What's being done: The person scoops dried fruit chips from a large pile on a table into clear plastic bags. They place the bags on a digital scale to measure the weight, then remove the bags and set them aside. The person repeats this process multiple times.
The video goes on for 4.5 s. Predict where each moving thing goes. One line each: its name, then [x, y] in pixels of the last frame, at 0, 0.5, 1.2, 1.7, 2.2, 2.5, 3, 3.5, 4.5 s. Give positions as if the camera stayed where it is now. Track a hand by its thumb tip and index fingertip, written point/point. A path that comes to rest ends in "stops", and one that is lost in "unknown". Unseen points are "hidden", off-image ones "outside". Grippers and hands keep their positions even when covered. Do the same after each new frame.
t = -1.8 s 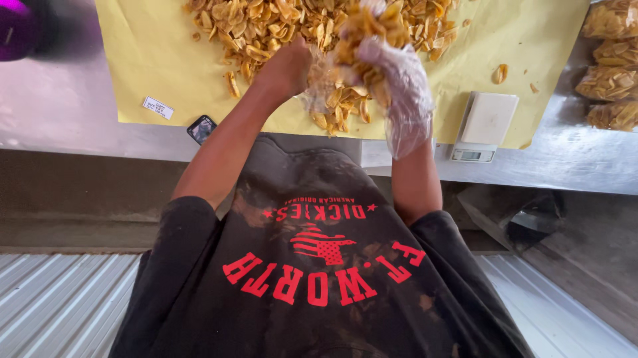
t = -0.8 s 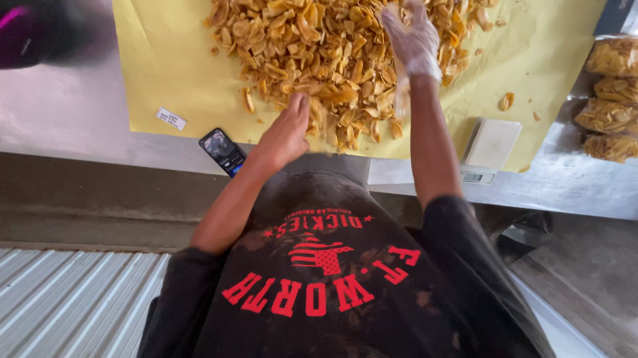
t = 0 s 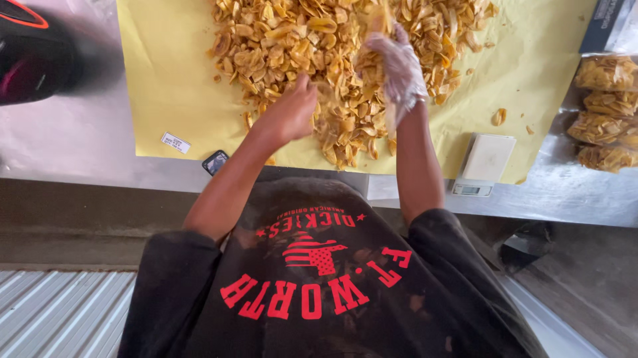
clear plastic bag for chips: [329, 111] [372, 114] [321, 114] [326, 115] [309, 130] [296, 137] [282, 155] [299, 152] [559, 163]
handful of dried fruit chips: [377, 35] [384, 76] hidden hidden hidden hidden hidden hidden hidden
left hand: [299, 124]/[308, 90] [350, 114]/[354, 79] [309, 135]/[296, 93] [317, 132]/[312, 93] [308, 146]/[304, 109] [283, 151]/[296, 111] [269, 150]/[265, 147] [266, 146]/[261, 149] [480, 132]/[464, 130]
right hand: [362, 50]/[374, 28] [382, 90]/[391, 69] [356, 107]/[368, 79] [356, 106]/[363, 84] [328, 127]/[337, 126] [328, 137]/[332, 135] [301, 147]/[306, 128] [308, 146]/[311, 131] [500, 145]/[501, 151]

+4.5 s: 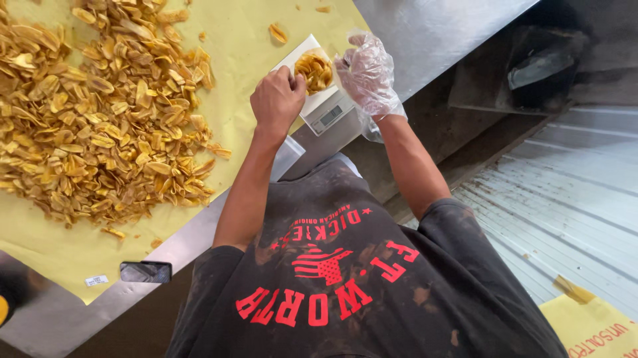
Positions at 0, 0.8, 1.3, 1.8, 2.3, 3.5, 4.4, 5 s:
clear plastic bag for chips: [313, 72] [299, 137] stops
left hand: [300, 76]/[289, 86] [276, 204]/[281, 200] [328, 345]/[335, 338] [306, 227]/[304, 225] [310, 199]/[306, 194] stops
right hand: [339, 60]/[348, 62] [334, 149]/[346, 158] [311, 163]/[323, 169] [350, 65]/[350, 58] [307, 77]/[322, 64] [315, 75]/[322, 72] [362, 48]/[367, 37] [360, 60]/[366, 41]

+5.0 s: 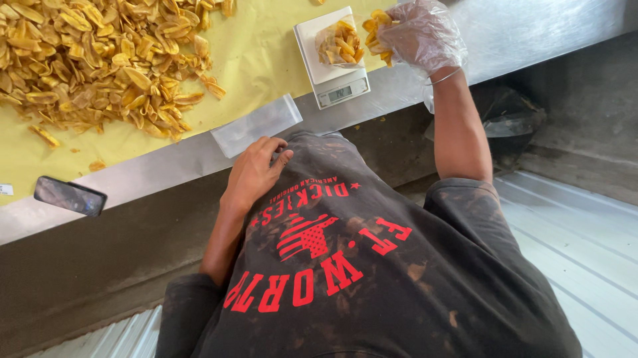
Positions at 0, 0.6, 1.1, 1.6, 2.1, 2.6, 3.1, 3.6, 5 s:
left hand: [292, 152]/[284, 146] [291, 152]/[283, 146] [292, 153]/[283, 147] [291, 152]/[283, 146] [291, 152]/[283, 146] [292, 151]/[284, 146] [292, 152]/[284, 146] [291, 153]/[284, 147] [307, 126]/[299, 119]
right hand: [381, 31]/[389, 17] [370, 25]/[381, 29] [381, 45]/[377, 25] [375, 31]/[378, 27] [371, 21]/[377, 26] [374, 22]/[380, 24] [371, 28]/[385, 36] [370, 28]/[382, 35] unknown

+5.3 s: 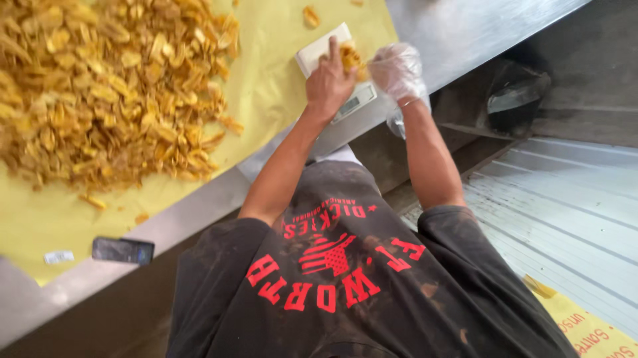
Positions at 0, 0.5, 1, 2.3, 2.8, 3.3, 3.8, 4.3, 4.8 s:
clear plastic bag for chips: [351, 62] outside outside hidden hidden hidden hidden hidden hidden
clear plastic bag for chips: hidden hidden hidden [259, 146] [297, 167] [262, 210] [194, 235] [185, 238] [236, 228]
left hand: [353, 68]/[330, 34] outside outside [264, 168]/[242, 157] [272, 164]/[272, 160] [248, 194]/[247, 190] [166, 206]/[149, 191] [153, 209]/[140, 193] [214, 194]/[208, 189]
right hand: [377, 57]/[385, 64] outside outside [351, 189]/[355, 184] [300, 185]/[297, 176] [262, 196]/[256, 193] [176, 205]/[171, 201] [166, 206]/[157, 202] [229, 197]/[215, 198]

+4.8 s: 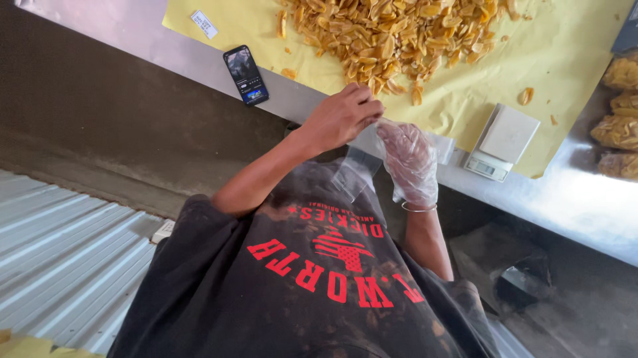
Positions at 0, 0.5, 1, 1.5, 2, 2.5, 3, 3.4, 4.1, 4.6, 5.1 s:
clear plastic bag for chips: [361, 161] [395, 179] [432, 184] [445, 112] [431, 113] [391, 120] [426, 100] [420, 109] [354, 116] [306, 68] [262, 75]
left hand: [374, 120]/[377, 113] [418, 171]/[416, 168] [458, 184]/[462, 179] [403, 142]/[414, 136] [395, 126]/[411, 119] [392, 149]/[421, 137] [412, 165]/[439, 162] [399, 153]/[400, 129] [350, 83]/[361, 81] [273, 33]/[283, 29] [240, 75]/[254, 64]
right hand: [386, 136]/[382, 126] [431, 169]/[425, 155] [463, 170]/[453, 153] [469, 126]/[471, 132] [448, 126]/[451, 132] [391, 138]/[389, 129] [399, 79]/[406, 62] [391, 115]/[400, 91] [321, 117]/[326, 82] [331, 79]/[358, 68] [289, 61]/[297, 54]

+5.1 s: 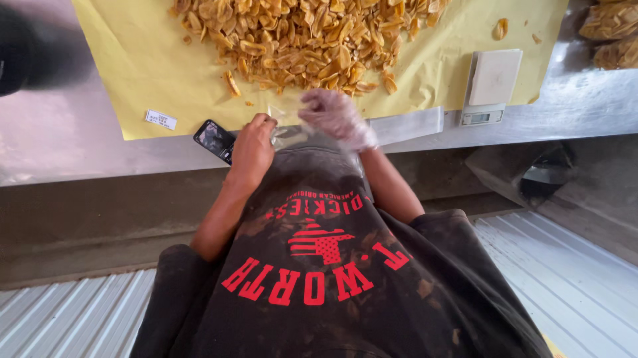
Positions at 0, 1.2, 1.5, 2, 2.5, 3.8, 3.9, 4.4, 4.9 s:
clear plastic bag for chips: [286, 129] [300, 106] [301, 98] [296, 101] [297, 119] [284, 135] [283, 135] [293, 105] [303, 100]
handful of dried fruit chips: hidden [339, 43] [310, 78] hidden hidden hidden hidden hidden hidden
handful of dried fruit chips: hidden hidden hidden hidden hidden hidden [289, 21] [323, 48] hidden
left hand: [267, 139]/[275, 123] [273, 114]/[277, 102] [292, 113]/[290, 91] [282, 120]/[279, 101] [283, 139]/[280, 112] [271, 151]/[263, 119] [269, 153]/[261, 121] [290, 119]/[281, 98] [294, 125]/[283, 95]
right hand: [308, 106]/[308, 94] [330, 44]/[324, 41] [295, 90]/[306, 57] [318, 17]/[331, 9] [313, 28]/[320, 6] [310, 76]/[296, 42] [305, 32]/[290, 26] [319, 48]/[319, 41] [327, 59]/[337, 42]

